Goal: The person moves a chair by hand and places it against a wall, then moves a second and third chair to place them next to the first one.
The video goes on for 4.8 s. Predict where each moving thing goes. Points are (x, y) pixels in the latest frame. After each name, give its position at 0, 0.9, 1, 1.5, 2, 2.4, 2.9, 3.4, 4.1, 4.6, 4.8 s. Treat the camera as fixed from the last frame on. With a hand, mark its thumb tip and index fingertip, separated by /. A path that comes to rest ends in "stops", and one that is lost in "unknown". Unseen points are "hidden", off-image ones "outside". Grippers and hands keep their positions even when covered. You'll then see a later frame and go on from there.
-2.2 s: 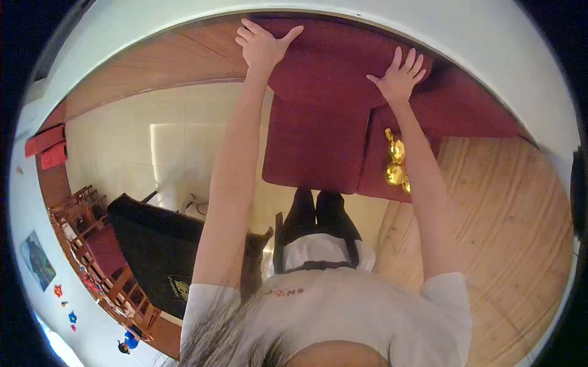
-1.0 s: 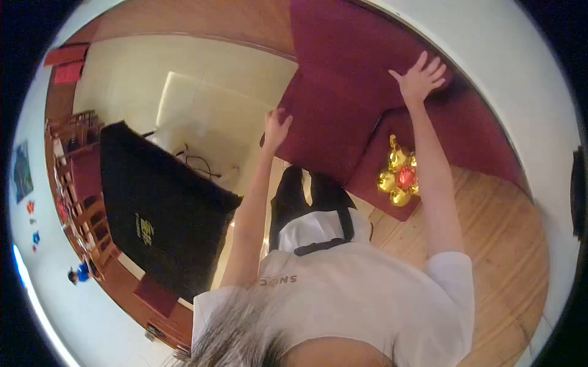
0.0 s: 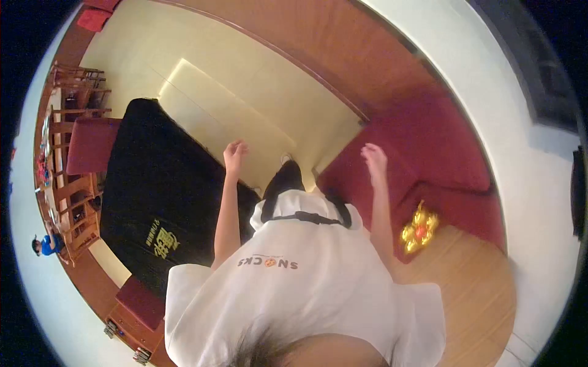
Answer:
burgundy upholstered chair: (92, 145) (92, 145) (92, 145) (92, 145) (92, 145) (92, 145) (92, 145) (249, 282) (289, 221) (292, 227) (292, 228)
left hand: (241, 144)/(241, 140) (248, 150)/(251, 149) (238, 168)/(242, 167) (222, 225)/(225, 222) (224, 227)/(227, 224) (230, 235)/(234, 232) (204, 246)/(206, 242) (251, 278)/(252, 275) (281, 250)/(282, 246) (290, 252)/(292, 248) (295, 253)/(296, 250)
right hand: (365, 148)/(367, 144) (317, 138)/(316, 131) (307, 150)/(306, 143) (270, 221)/(270, 215) (294, 213)/(294, 208) (301, 207)/(302, 201) (286, 223)/(286, 216) (315, 248)/(315, 243) (308, 206)/(307, 199) stops

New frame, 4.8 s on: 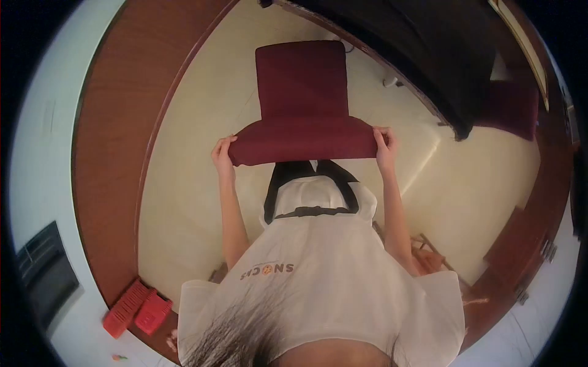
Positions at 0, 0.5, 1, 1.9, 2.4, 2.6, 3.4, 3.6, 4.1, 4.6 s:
burgundy upholstered chair: (303, 110) (304, 118) (283, 115) (258, 113) (261, 108) (261, 102) (285, 65) (290, 64) (269, 58) (284, 34)
left hand: (227, 138)/(236, 139) (232, 153)/(233, 152) (198, 127)/(197, 127) (226, 169)/(212, 169) (226, 172)/(217, 165) (223, 157)/(214, 146) (211, 76)/(210, 67) (215, 77)/(214, 67) (196, 102)/(198, 92) (212, 59)/(216, 49)
right hand: (376, 130)/(375, 131) (379, 132)/(383, 136) (329, 156)/(326, 145) (218, 130)/(217, 105) (198, 104)/(202, 104) (201, 84)/(205, 82) (223, 16)/(223, 7) (229, 15)/(230, 5) (213, 31)/(213, 21) (232, 1)/outside

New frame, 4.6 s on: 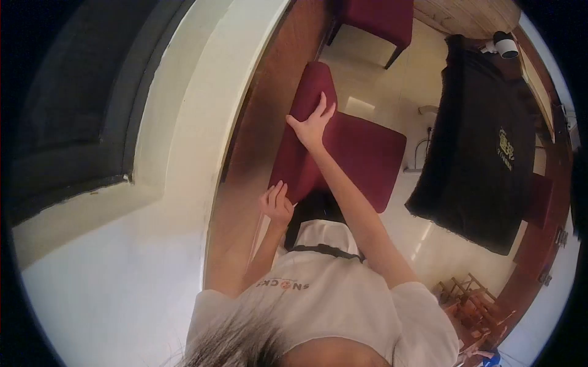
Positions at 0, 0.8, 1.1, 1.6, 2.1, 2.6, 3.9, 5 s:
burgundy upholstered chair: (335, 147) (377, 115) (374, 113) (382, 63) (388, 48) (378, 36) (367, 27) (368, 18)
left hand: (283, 194)/(286, 184) (311, 171)/(315, 159) (315, 154)/(313, 149) (346, 91)/(344, 85) (351, 83)/(351, 78) (327, 51)/(327, 46) (311, 34)/(308, 34) (314, 40)/(312, 40)
right hand: (289, 116)/(323, 91) (308, 95)/(343, 76) (305, 89)/(340, 69) (326, 35)/(353, 26) (329, 27)/(349, 20) (317, 10)/(340, 8) outside (371, 21)/(372, 20)

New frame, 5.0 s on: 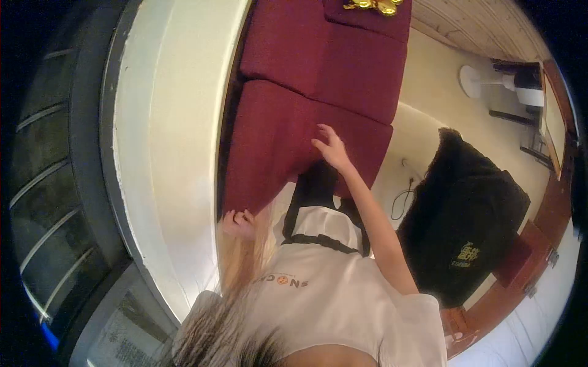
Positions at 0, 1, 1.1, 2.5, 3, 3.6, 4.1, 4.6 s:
burgundy upholstered chair: (308, 142) (276, 166) (274, 166) (253, 174) (262, 182) (304, 169) stops
left hand: (245, 211)/(242, 216) (216, 220)/(209, 226) (213, 221)/(203, 226) (199, 221)/(190, 225) (216, 233)/(207, 233) (318, 245)/(321, 243) (358, 241)/(360, 242) (386, 259)/(385, 260)
right hand: (313, 143)/(321, 126) (370, 187)/(370, 182) (334, 197)/(333, 189) (199, 176)/(198, 142) (311, 234)/(310, 227) (384, 219)/(381, 216) (414, 257)/(414, 254) (400, 286)/(401, 283)

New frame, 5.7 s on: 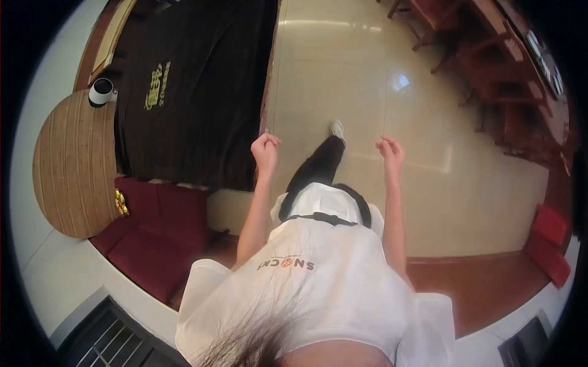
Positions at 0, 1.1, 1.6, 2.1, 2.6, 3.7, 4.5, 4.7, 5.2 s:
left hand: (271, 142)/(277, 142) outside outside outside unknown
right hand: (387, 140)/(384, 136) outside outside outside unknown

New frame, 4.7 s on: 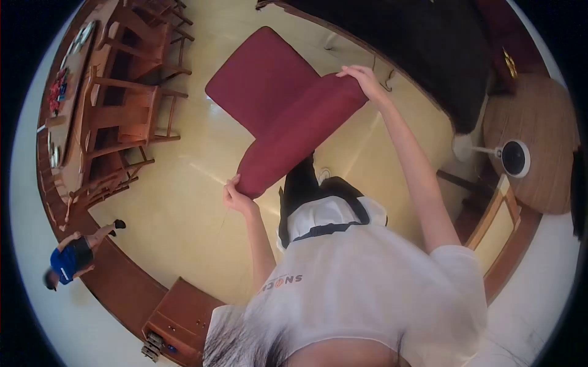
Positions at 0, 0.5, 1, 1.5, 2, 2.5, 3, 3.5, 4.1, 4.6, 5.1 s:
burgundy upholstered chair: (283, 110) (260, 67) (225, 29) (183, 22) outside outside hidden outside outside outside outside
left hand: (229, 182)/(239, 180) (210, 138)/(217, 135) (151, 99)/(160, 96) (131, 68)/(139, 66) (137, 27)/(144, 25) outside unknown
right hand: (343, 68)/(340, 76) (338, 46)/(334, 50) (295, 13)/(292, 13) (249, 1)/(246, 3) outside outside unknown

